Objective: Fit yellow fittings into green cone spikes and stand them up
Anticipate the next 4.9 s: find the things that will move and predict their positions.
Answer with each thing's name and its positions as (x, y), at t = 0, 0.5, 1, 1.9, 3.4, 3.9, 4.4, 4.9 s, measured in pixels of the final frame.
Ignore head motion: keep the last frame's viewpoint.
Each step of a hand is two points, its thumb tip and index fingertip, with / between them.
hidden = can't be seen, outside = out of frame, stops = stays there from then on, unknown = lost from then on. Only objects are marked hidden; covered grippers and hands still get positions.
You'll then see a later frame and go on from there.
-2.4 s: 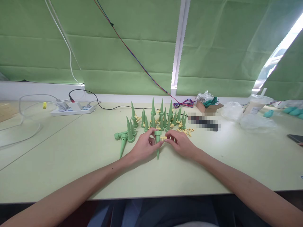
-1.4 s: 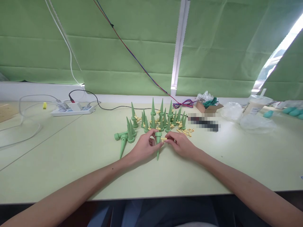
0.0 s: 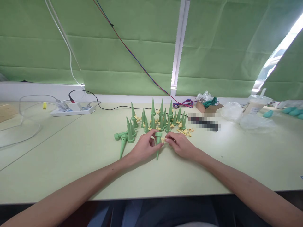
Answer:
green cone spike: (158, 144) (161, 138) (161, 139) (164, 140) (162, 128) stops
small yellow fitting: (164, 141) (166, 137) (165, 139) (167, 138) (167, 130) stops
green cone spike: (130, 136) (130, 136) (130, 136) (130, 136) (140, 143) (142, 145) (150, 142) (155, 139)
left hand: (163, 143)/(160, 135) (159, 137)/(161, 131) (161, 138)/(157, 143) (160, 139)/(162, 139) (146, 123)/(141, 133) (152, 129)/(150, 129) (156, 134)/(156, 128) (159, 138)/(158, 132)
right hand: (167, 139)/(167, 143) (168, 135)/(171, 142) (167, 136)/(170, 144) (167, 134)/(167, 136) (166, 132)/(163, 126) (172, 130)/(169, 126) (181, 128)/(181, 131) (176, 136)/(180, 136)

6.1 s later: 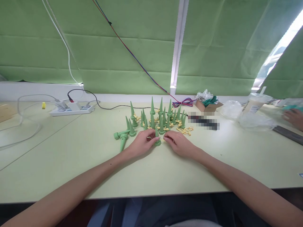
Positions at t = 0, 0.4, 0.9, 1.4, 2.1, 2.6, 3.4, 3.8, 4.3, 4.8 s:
green cone spike: (157, 138) (158, 139) (158, 139) (157, 139) (158, 140) (159, 140) (159, 139) (160, 143) (160, 142) (162, 132)
right hand: (166, 137)/(165, 143) (165, 138)/(164, 143) (165, 138)/(164, 144) (164, 138)/(165, 143) (164, 140)/(166, 146) (165, 139)/(166, 144) (166, 136)/(165, 138) (166, 136)/(167, 140) (166, 133)/(171, 143) (168, 132)/(171, 139)

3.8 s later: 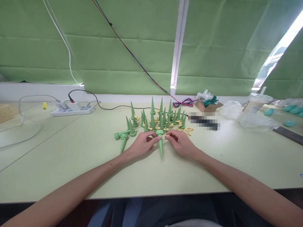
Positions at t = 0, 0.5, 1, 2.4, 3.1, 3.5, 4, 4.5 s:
green cone spike: (160, 143) (161, 142) (162, 132) (160, 138) (162, 133) (162, 138) (163, 142) (161, 137)
left hand: (161, 137)/(155, 144) (161, 137)/(155, 141) (160, 135)/(158, 138) (162, 141)/(159, 141) (158, 132)/(157, 143) (161, 136)/(155, 146) (163, 141)/(157, 140) (161, 140)/(161, 136)
right hand: (166, 136)/(167, 141) (167, 134)/(171, 143) (168, 132)/(171, 140) (166, 137)/(172, 144) (168, 133)/(169, 138) (167, 135)/(167, 139) (169, 134)/(172, 141) (167, 134)/(172, 145)

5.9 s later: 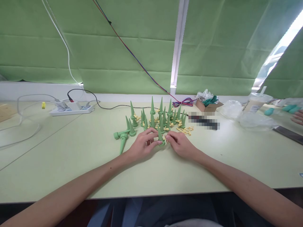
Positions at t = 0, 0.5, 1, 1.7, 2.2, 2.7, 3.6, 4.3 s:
left hand: (161, 141)/(158, 145) (160, 137)/(158, 134) (160, 135)/(157, 146) (162, 141)/(157, 142) (159, 140)/(163, 137) (158, 133)/(155, 144) (162, 140)/(159, 141) (157, 132)/(155, 143)
right hand: (166, 136)/(174, 143) (167, 133)/(173, 142) (166, 135)/(168, 141) (167, 134)/(174, 143) (166, 135)/(171, 144) (166, 135)/(168, 142) (166, 137)/(173, 143) (167, 133)/(169, 140)

